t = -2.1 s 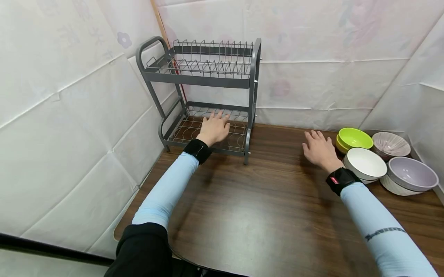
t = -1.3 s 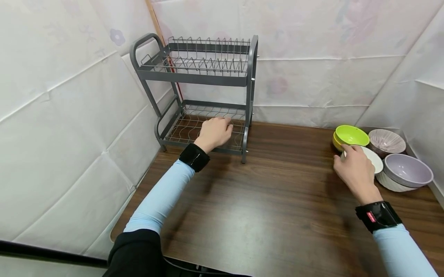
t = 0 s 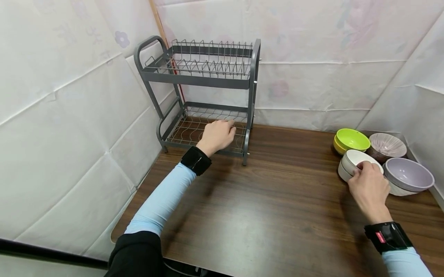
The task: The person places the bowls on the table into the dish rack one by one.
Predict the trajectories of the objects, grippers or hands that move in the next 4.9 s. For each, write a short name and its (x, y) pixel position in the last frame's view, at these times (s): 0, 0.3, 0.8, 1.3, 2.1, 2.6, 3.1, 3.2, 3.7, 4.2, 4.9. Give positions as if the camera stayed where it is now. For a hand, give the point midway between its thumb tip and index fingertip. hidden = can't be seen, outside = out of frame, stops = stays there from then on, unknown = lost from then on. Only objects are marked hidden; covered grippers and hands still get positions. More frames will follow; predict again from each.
white bowl with dark rim: (359, 161) (356, 160) (342, 145) (310, 140) (283, 137) (278, 137) (272, 138) (270, 138) (231, 128) (201, 114) (189, 107)
left hand: (229, 124) (230, 124) (235, 124) (244, 124) (267, 147) (262, 148) (256, 147) (253, 146) (216, 136) (189, 117) (176, 106)
right hand: (354, 170) (356, 168) (341, 156) (310, 150) (281, 152) (276, 152) (269, 153) (267, 153) (272, 153) (272, 156) (280, 162)

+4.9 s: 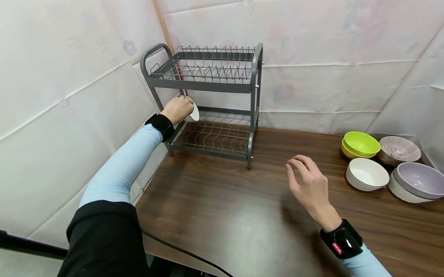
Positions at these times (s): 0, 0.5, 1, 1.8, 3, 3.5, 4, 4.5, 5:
left hand: (181, 110) (184, 110) (186, 113) (183, 113) (212, 118) (217, 127) (218, 131) stops
right hand: (283, 165) (282, 168) (285, 171) (282, 170) (306, 170) (342, 174) (361, 185) (363, 189) (363, 189)

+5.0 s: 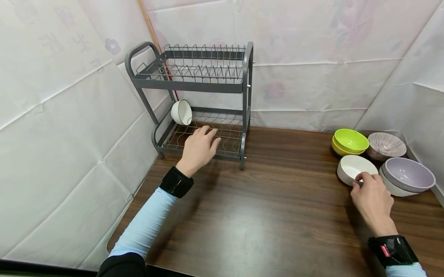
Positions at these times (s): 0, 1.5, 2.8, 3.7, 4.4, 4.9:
white bowl with dark rim: (356, 169) (335, 158) (275, 152) (269, 154) (248, 148) (211, 129)
left hand: (212, 134) (221, 137) (258, 158) (255, 166) (233, 156) (201, 135)
right hand: (353, 183) (336, 170) (275, 166) (269, 168) (257, 166) (273, 165)

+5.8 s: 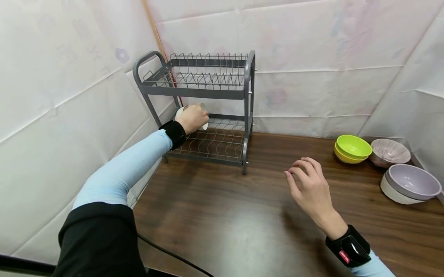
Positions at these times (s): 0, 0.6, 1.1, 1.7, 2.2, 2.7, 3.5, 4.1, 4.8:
left hand: (194, 117) (199, 119) (200, 122) (201, 121) (200, 119) (200, 116) (216, 129) (218, 130) (219, 133)
right hand: (283, 174) (288, 174) (289, 174) (288, 174) (289, 174) (295, 171) (301, 169) (325, 159) (343, 153)

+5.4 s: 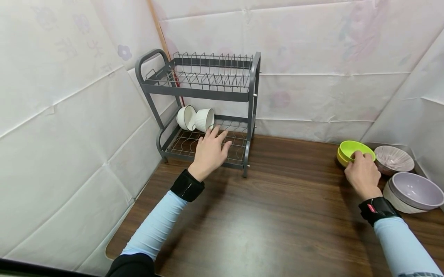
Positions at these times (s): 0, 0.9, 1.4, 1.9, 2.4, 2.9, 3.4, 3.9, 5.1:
lime green bowl: (356, 151) (352, 148) (321, 144) (298, 148) (286, 149) (280, 153) (277, 154) (270, 155) (219, 126)
left hand: (223, 136) (224, 137) (233, 138) (239, 141) (253, 151) (260, 162) (258, 163) (253, 164) (207, 133)
right hand: (350, 160) (349, 155) (320, 154) (297, 161) (287, 164) (280, 168) (277, 170) (272, 170) (282, 167)

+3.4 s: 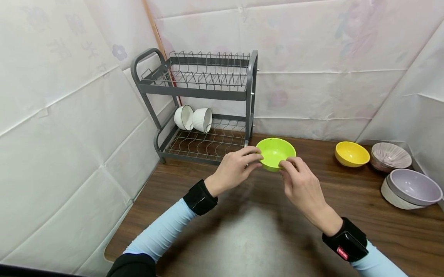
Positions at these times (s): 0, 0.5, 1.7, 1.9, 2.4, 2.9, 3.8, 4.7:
lime green bowl: (275, 153) (269, 154) (216, 126) (217, 121) (219, 122) (220, 117) (225, 122) (224, 122)
left hand: (257, 163) (251, 164) (204, 133) (206, 127) (209, 124) (213, 122) (216, 124) (218, 126)
right hand: (276, 169) (271, 169) (281, 166) (283, 166) (284, 169) (286, 171) stops

